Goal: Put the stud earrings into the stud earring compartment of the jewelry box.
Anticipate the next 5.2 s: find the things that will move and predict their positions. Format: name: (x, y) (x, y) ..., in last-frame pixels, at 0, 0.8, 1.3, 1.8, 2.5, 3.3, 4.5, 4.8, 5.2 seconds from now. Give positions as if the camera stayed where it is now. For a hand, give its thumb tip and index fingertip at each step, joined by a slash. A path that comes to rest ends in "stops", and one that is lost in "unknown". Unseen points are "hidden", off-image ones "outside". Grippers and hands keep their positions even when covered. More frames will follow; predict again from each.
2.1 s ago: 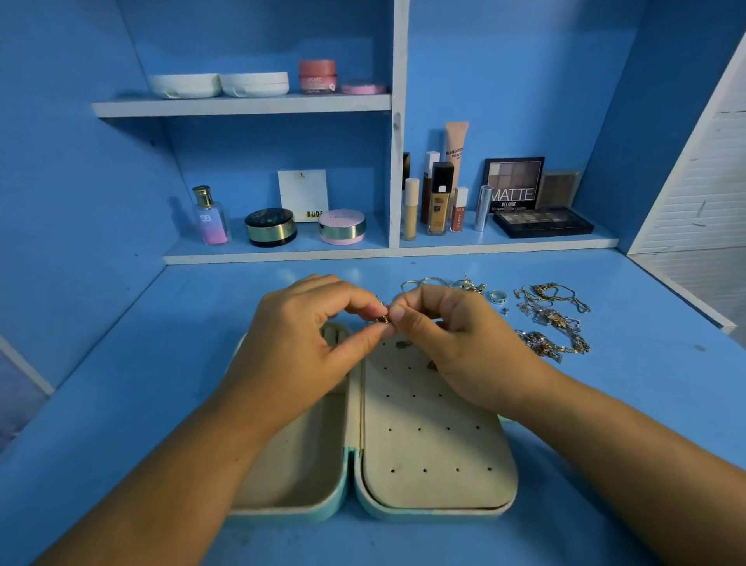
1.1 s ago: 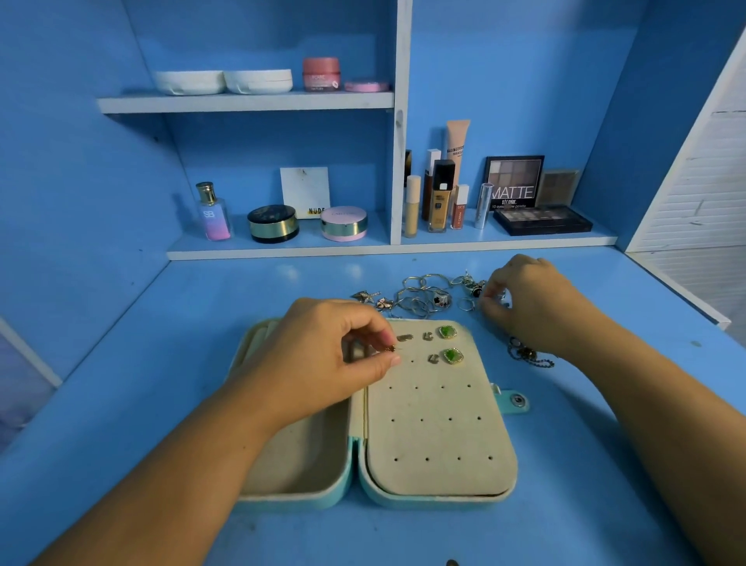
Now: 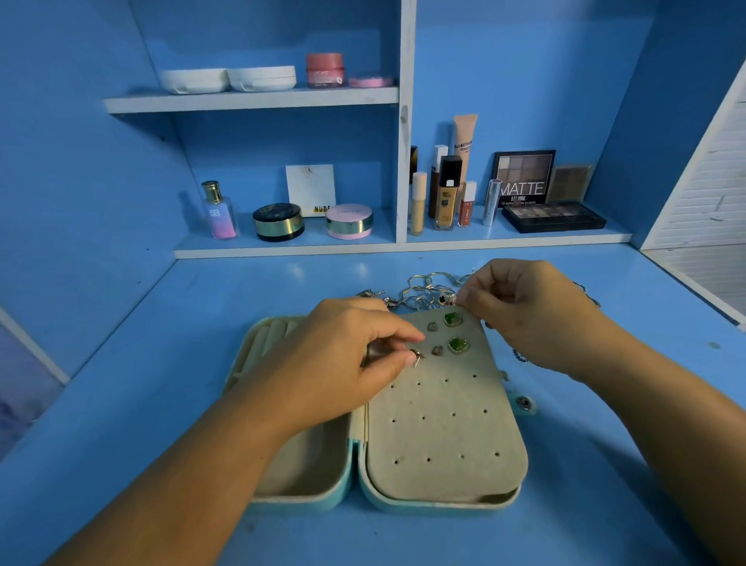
beige perforated earring panel: (443, 406) (443, 403) (438, 387) (406, 373) (405, 373) (396, 372) stops
small oblong stud earring: (416, 355) (415, 354) (406, 342) (387, 334) (385, 333) (381, 333) hidden hidden hidden
left hand: (414, 355)/(428, 338) (406, 354)/(408, 357) (400, 333)/(405, 292) (387, 331)/(396, 295) (388, 338)/(392, 294) (383, 336)/(387, 296) (369, 337)/(375, 300) (370, 337)/(375, 298) (375, 339)/(375, 300)
right hand: (459, 286)/(463, 302) (457, 283)/(462, 299) (459, 269)/(455, 279) (437, 284)/(432, 294) (439, 285)/(424, 293) (427, 304)/(419, 311) (383, 326)/(380, 339) (390, 330)/(386, 328) (380, 326)/(385, 343)

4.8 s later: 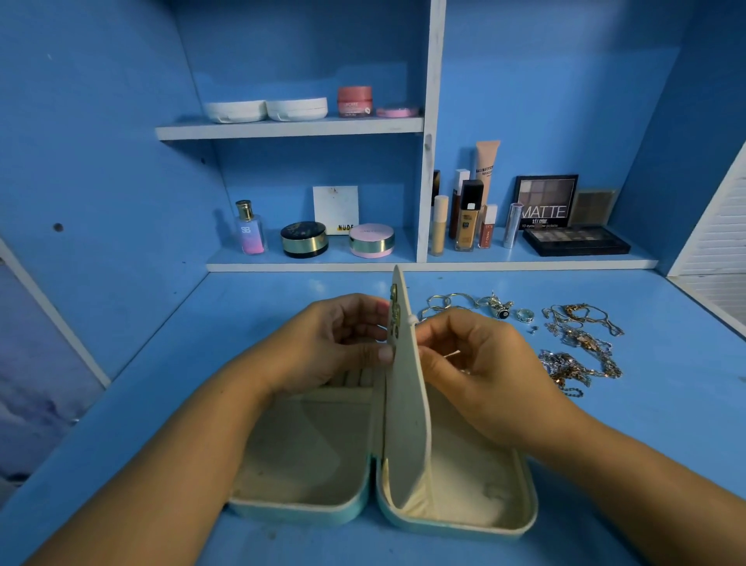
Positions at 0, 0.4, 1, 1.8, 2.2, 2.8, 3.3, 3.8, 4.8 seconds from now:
beige perforated earring panel: (408, 391) (410, 390) (457, 412) (454, 431) stops
butterfly stud earring: hidden hidden hidden (403, 322) (403, 322) (425, 326) (444, 328) (451, 342) (439, 319)
left hand: (390, 356)/(396, 318) (395, 358)/(395, 319) (412, 374)/(404, 318) (405, 381)/(401, 336) (406, 378)/(400, 337) (410, 377)/(397, 335) (409, 383)/(389, 348) (413, 367)/(392, 336) (434, 321)/(441, 325)
right hand: (409, 350)/(406, 348) (400, 346)/(404, 363) (465, 316)/(447, 294) (522, 303)/(508, 291) (446, 305)/(434, 303) (396, 313)/(419, 310) (441, 322)/(444, 324) (452, 340)/(456, 342) (451, 335)/(437, 310)

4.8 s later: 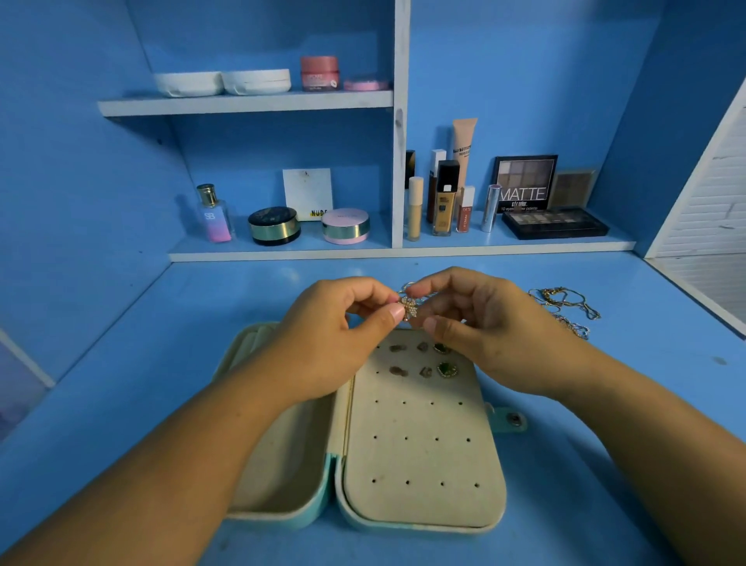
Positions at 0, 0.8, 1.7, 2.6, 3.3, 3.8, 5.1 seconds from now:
beige perforated earring panel: (422, 425) (422, 425) (422, 425) (420, 422) (423, 413) (425, 411) (404, 395)
butterfly stud earring: (409, 306) (404, 303) (421, 314) (428, 376) (437, 377) (437, 379) (409, 350)
left hand: (403, 308)/(411, 312) (398, 297)/(413, 306) (412, 310)/(419, 307) (430, 370)/(439, 370) (438, 369)/(453, 369) (448, 367)/(454, 368) (417, 347)/(412, 284)
right hand: (421, 323)/(406, 296) (416, 304)/(409, 322) (422, 300)/(422, 321) (447, 316)/(461, 337) (446, 306)/(432, 298) (447, 301)/(432, 297) (442, 297)/(418, 274)

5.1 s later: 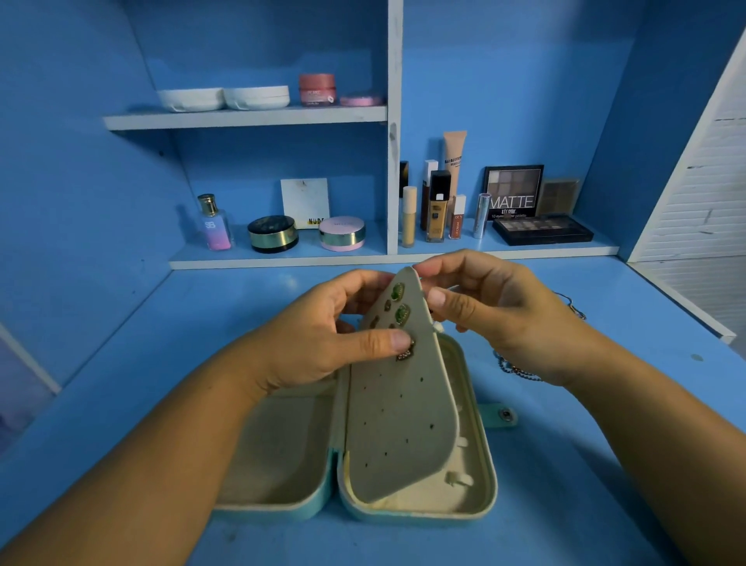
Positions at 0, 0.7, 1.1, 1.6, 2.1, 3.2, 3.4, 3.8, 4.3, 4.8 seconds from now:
beige perforated earring panel: (401, 391) (376, 384) (368, 383) (365, 380) (366, 380) (362, 382) (363, 382) (363, 381) (365, 382) (370, 383)
butterfly stud earring: (404, 350) (376, 336) (364, 336) (359, 334) (360, 335) (354, 335) (355, 335) (355, 335) (357, 337) (362, 337)
left hand: (412, 345)/(407, 288) (378, 335)/(383, 288) (365, 338)/(376, 290) (359, 328)/(374, 287) (362, 325)/(374, 288) (346, 330)/(369, 289) (347, 329)/(370, 291) (361, 334)/(372, 290) (359, 340)/(374, 287) (364, 330)/(374, 290)
right hand: (435, 299)/(412, 278) (501, 297)/(485, 294) (478, 306)/(477, 305) (478, 304)/(476, 305) (470, 307)/(473, 305) (387, 324)/(373, 339) (383, 323)/(372, 340) (388, 326)/(372, 340) (384, 329)/(367, 337) (380, 328)/(362, 339)

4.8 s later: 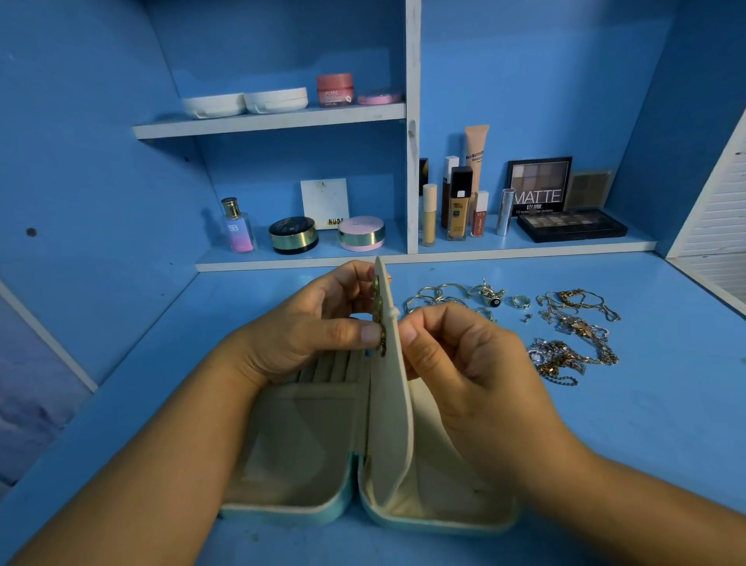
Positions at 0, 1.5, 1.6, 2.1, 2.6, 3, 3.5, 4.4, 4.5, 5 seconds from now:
beige perforated earring panel: (390, 387) (393, 389) (392, 388) (394, 389) (395, 387) (401, 389) (443, 420) (439, 425) stops
butterfly stud earring: (382, 340) (382, 339) (381, 339) (387, 340) (388, 340) (396, 341) (461, 403) stops
left hand: (384, 333)/(394, 292) (388, 333)/(395, 288) (385, 334)/(393, 276) (390, 333)/(407, 255) (393, 335)/(407, 252) (403, 336)/(412, 252) (378, 317)/(380, 295) (390, 331)/(376, 350) (390, 330)/(372, 351) (404, 352)/(409, 324)
right hand: (400, 333)/(383, 343) (393, 345)/(389, 341) (391, 344)/(387, 338) (398, 339)/(391, 343) (397, 340)/(391, 344) (409, 332)/(402, 343) (451, 335)/(439, 311) (464, 309)/(453, 302) (456, 304)/(442, 295) (369, 296)/(366, 298)

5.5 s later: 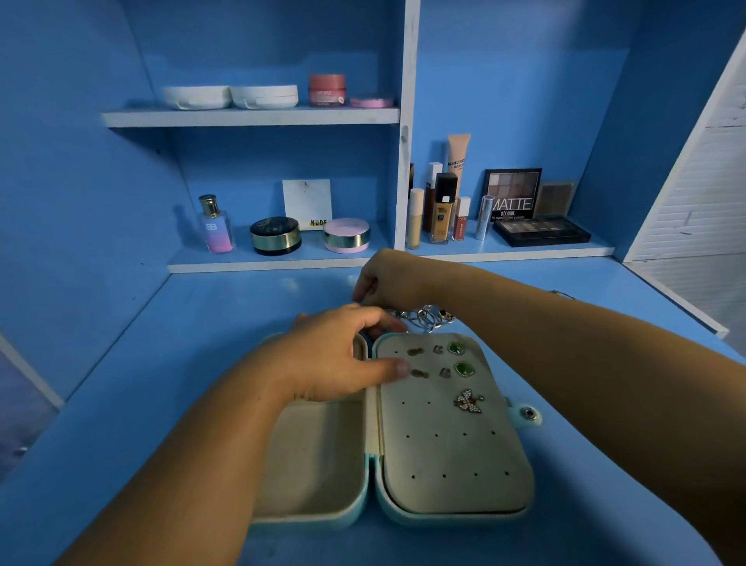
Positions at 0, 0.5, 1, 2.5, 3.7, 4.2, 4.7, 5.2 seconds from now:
small gold stud earring: (391, 286) (403, 271) (443, 320) hidden hidden (430, 396) hidden hidden
left hand: (418, 365)/(412, 324) (419, 362)/(407, 330) (436, 345)/(429, 332) (422, 309)/(411, 308) (436, 373)/(440, 371) (432, 385)/(431, 390) (448, 401)/(445, 387) (441, 400)/(428, 306)
right hand: (359, 303)/(350, 299) (400, 257)/(396, 263) (446, 313)/(447, 306) (524, 292)/(512, 295) (472, 317)/(474, 327) (470, 320)/(471, 331) (474, 313)/(471, 328) (477, 294)/(468, 310)

